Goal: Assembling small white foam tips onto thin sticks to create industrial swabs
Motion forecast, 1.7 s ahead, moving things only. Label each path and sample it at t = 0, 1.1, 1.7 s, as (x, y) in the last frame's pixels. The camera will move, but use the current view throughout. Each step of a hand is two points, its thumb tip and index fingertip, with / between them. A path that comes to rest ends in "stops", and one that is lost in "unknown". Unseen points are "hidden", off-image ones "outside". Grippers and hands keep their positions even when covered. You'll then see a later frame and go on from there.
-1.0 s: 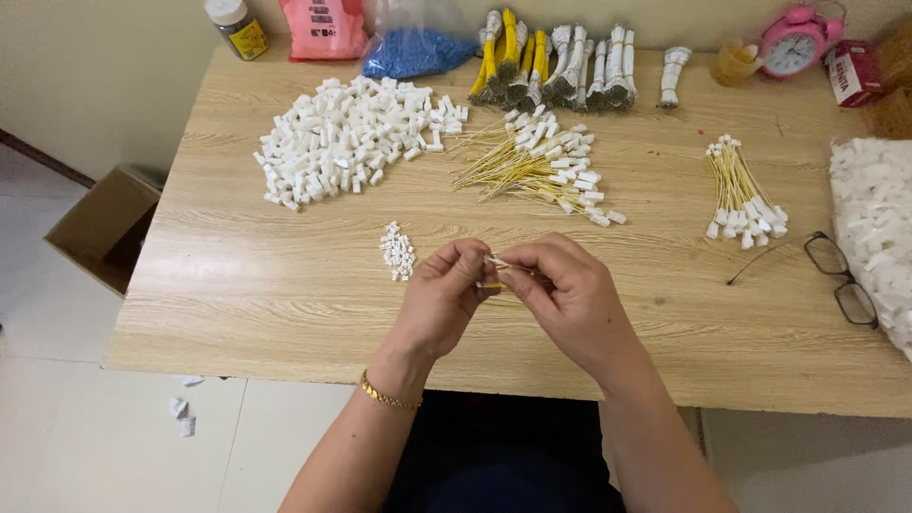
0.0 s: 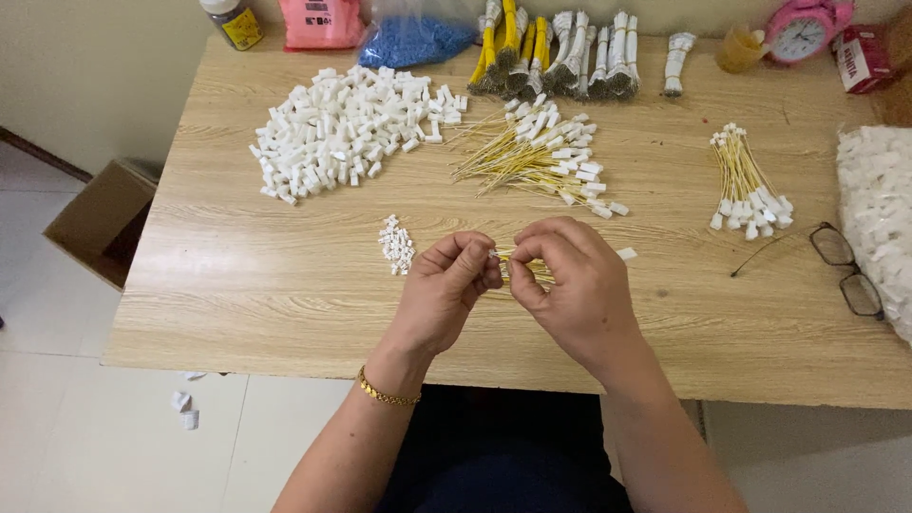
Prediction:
left hand: (481, 243)/(490, 245) (500, 238)/(506, 239) (480, 244)/(477, 240)
right hand: (514, 254)/(519, 261) (517, 249)/(524, 251) (617, 211)/(624, 193)

